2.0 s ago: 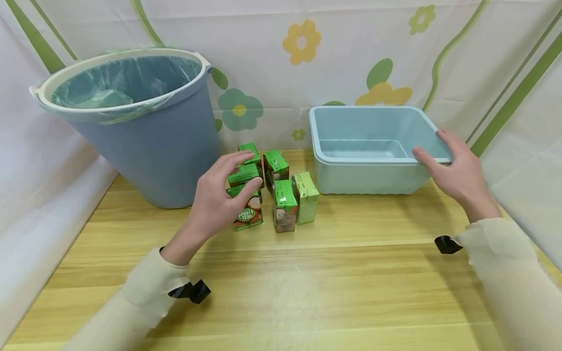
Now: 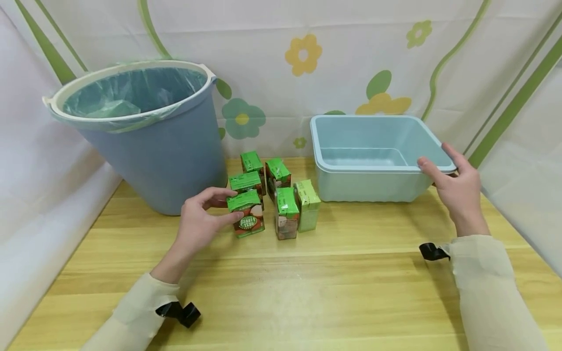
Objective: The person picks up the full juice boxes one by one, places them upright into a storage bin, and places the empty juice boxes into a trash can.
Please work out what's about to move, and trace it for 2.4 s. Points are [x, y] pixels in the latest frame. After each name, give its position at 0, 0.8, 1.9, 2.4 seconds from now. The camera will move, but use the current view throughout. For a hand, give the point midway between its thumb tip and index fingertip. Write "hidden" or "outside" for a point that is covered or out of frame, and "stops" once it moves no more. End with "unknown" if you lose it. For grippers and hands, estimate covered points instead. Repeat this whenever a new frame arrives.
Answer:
red and green juice box: [247, 214] [243, 203] [254, 149] [275, 135]
left hand: [239, 204] [231, 191] [237, 129] [259, 114]

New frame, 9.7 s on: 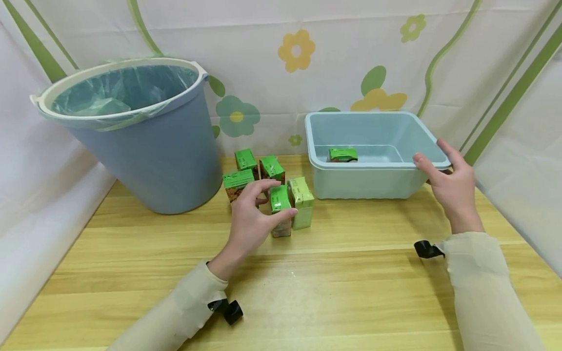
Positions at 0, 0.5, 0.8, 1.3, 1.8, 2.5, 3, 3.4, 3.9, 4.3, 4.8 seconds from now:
red and green juice box: [280, 211] [278, 210] [275, 210] [273, 209] [274, 211] [273, 210] [272, 204] [267, 188] [268, 168] [274, 149] [292, 129]
left hand: [288, 197] [285, 198] [280, 198] [271, 199] [270, 202] [269, 200] [265, 191] [258, 174] [256, 150] [260, 129] [278, 111]

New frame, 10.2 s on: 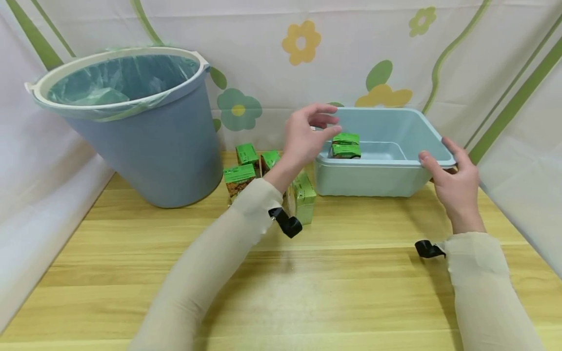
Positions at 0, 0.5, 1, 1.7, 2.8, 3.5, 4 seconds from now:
left hand: [341, 117] [313, 133] [302, 152] [303, 178] [308, 189] [308, 191] [299, 188]

